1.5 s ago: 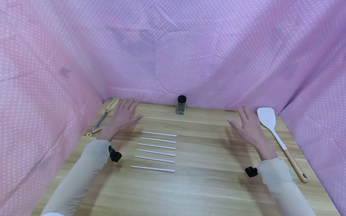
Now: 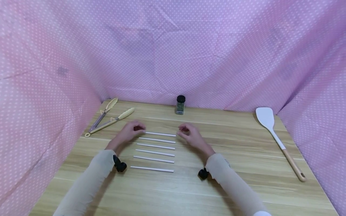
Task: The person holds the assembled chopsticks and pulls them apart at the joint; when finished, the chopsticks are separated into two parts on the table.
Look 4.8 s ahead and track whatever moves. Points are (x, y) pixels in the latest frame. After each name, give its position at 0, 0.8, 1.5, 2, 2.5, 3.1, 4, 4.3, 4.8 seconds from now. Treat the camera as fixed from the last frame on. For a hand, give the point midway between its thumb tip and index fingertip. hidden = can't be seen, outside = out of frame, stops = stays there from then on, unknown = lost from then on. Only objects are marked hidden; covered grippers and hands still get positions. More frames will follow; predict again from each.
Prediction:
white chopstick tip half: (150, 133) (150, 133) (152, 129) (157, 125) (162, 125) (164, 127) (128, 115) (151, 115) (183, 119)
white chopstick handle half: (167, 135) (167, 135) (169, 130) (175, 126) (178, 126) (178, 128) (214, 123) stops
left hand: (143, 131) (143, 134) (144, 130) (154, 127) (160, 126) (165, 128) (130, 116) (150, 116) (182, 120)
right hand: (177, 131) (172, 137) (174, 131) (180, 126) (178, 127) (172, 129) (209, 123) (212, 123) (212, 123)

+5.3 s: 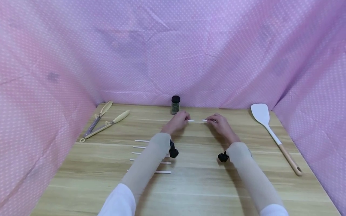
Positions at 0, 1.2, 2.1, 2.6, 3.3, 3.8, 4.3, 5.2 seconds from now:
left hand: (187, 121) (188, 121) (191, 118) (172, 120) (141, 133) (140, 139) (141, 141) (142, 138)
right hand: (206, 121) (204, 122) (200, 119) (191, 123) (178, 133) (167, 141) (166, 145) (169, 139)

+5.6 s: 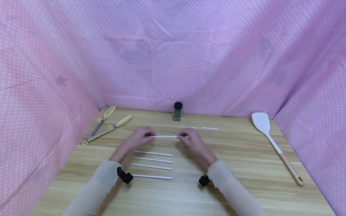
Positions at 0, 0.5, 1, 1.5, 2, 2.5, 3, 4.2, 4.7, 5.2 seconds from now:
white chopstick tip half: (155, 136) (163, 137) (164, 135) (165, 134) (166, 133) (166, 131) (166, 131) (121, 119) (149, 124) (178, 132)
white chopstick handle half: (173, 136) (179, 137) (178, 136) (180, 136) (181, 135) (182, 134) (182, 133) hidden (226, 130) (219, 134)
left hand: (154, 138) (162, 138) (166, 137) (167, 136) (168, 135) (169, 134) (169, 133) (122, 120) (148, 126) (175, 133)

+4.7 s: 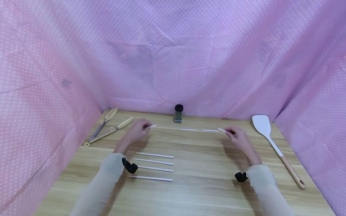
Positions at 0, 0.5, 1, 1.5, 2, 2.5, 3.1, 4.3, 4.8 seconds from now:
white chopstick tip half: (150, 127) (179, 135) (187, 136) (194, 135) stops
white chopstick handle half: (226, 132) (219, 137) (214, 136) stops
left hand: (150, 129) (176, 135) (186, 136) (192, 136) (193, 136) (192, 135) (170, 137) (147, 157) (147, 156)
right hand: (226, 132) (218, 137) (214, 136) (213, 137) (212, 136) (213, 136) (199, 140) (170, 160) (171, 159)

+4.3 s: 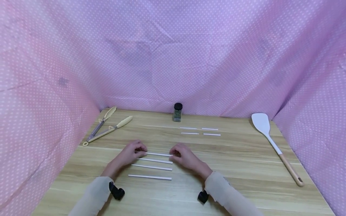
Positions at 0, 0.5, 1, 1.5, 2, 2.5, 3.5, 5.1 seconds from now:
white chopstick tip half: (146, 153) (147, 153) (153, 146) (162, 144) (166, 143) (169, 141) (171, 138) (136, 128)
white chopstick handle half: (163, 155) (164, 154) (171, 146) (180, 144) (182, 144) (184, 142) (187, 140) hidden
left hand: (145, 154) (145, 154) (150, 148) (161, 146) (168, 145) (171, 143) (172, 140) (136, 131)
right hand: (168, 158) (168, 157) (174, 148) (178, 145) (175, 145) (179, 144) (184, 141) unknown

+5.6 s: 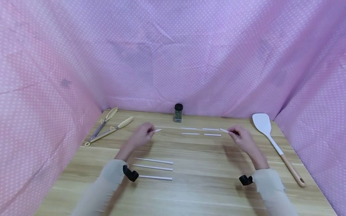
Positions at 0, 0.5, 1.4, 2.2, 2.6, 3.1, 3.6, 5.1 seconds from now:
white chopstick tip half: (154, 131) (176, 137) (189, 139) stops
white chopstick handle half: (228, 132) (220, 138) (214, 140) stops
left hand: (153, 133) (174, 139) (187, 141) (191, 141) (190, 140) (190, 139) (180, 136) (144, 156)
right hand: (228, 133) (221, 139) (215, 142) (214, 142) (213, 141) (216, 138) (211, 138) (168, 159)

